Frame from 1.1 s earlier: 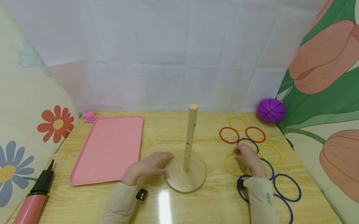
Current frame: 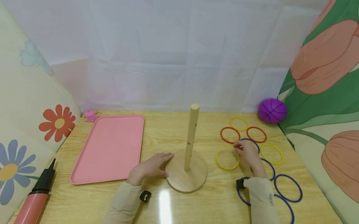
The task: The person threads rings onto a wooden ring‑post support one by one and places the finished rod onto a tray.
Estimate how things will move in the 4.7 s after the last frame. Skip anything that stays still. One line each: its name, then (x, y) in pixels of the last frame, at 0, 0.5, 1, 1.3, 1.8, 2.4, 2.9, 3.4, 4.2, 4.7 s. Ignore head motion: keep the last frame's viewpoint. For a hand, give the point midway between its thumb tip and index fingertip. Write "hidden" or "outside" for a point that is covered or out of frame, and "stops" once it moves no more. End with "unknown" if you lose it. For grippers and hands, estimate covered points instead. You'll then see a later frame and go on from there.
yellow plastic ring: (228, 158) (224, 133) (224, 115) (213, 110) (202, 111) (195, 132) (192, 151) (189, 165) stops
right hand: (221, 147) (221, 127) (222, 110) (212, 107) (204, 110) (196, 128) (190, 143) (185, 155) (183, 157) (202, 158)

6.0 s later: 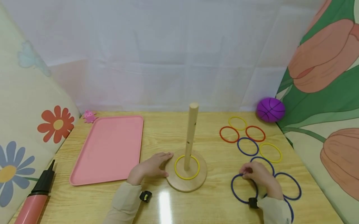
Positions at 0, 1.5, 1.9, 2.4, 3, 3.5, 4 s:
blue plastic ring: (245, 189) (204, 120) (192, 125) (188, 149) (188, 167) stops
right hand: (229, 174) (205, 114) (194, 119) (186, 141) (183, 156) (184, 155) (203, 154)

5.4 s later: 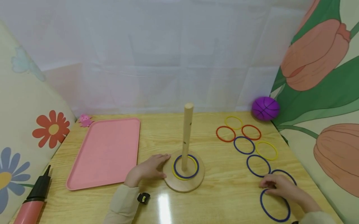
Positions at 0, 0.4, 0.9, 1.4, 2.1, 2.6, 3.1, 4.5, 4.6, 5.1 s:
blue plastic ring: (275, 205) (271, 205) (256, 196) (239, 177) (203, 135) (188, 122) (186, 151) (187, 165) stops
right hand: (249, 189) (247, 189) (239, 179) (225, 159) (202, 119) (189, 111) (181, 139) (189, 151) (195, 150) (235, 150)

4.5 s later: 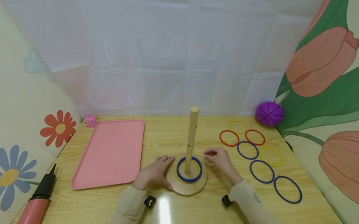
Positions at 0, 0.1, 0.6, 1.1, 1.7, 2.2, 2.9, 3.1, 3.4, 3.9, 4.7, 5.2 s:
blue plastic ring: (288, 190) (288, 190) (288, 190) (288, 190) (288, 191) (288, 184) (257, 141) (244, 129) (222, 114) (195, 120) (191, 157) (192, 166)
right hand: (192, 154) (198, 153) (239, 154) (268, 169) (273, 177) (278, 171) (252, 131) (240, 119) (221, 105) (195, 111) (188, 147) (188, 156)

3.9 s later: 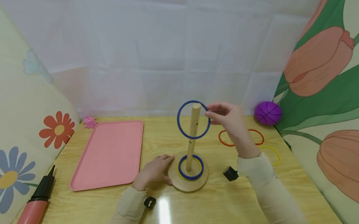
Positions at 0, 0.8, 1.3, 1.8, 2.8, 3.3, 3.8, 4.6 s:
blue plastic ring: (194, 119) (190, 157) (191, 166) stops
right hand: (194, 111) (187, 148) (187, 156) (185, 156) (207, 146) (228, 146) (244, 151) (250, 159)

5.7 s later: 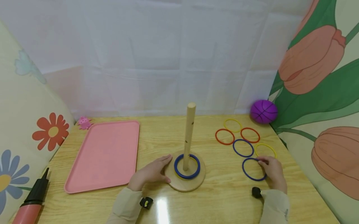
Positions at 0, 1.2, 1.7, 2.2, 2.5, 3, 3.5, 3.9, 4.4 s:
blue plastic ring: (255, 169) (239, 145) (224, 133) (207, 114) (197, 116) (192, 139) (189, 160) (188, 164) (188, 164)
right hand: (245, 159) (231, 132) (216, 117) (201, 97) (192, 101) (184, 125) (180, 146) (178, 151) (177, 151)

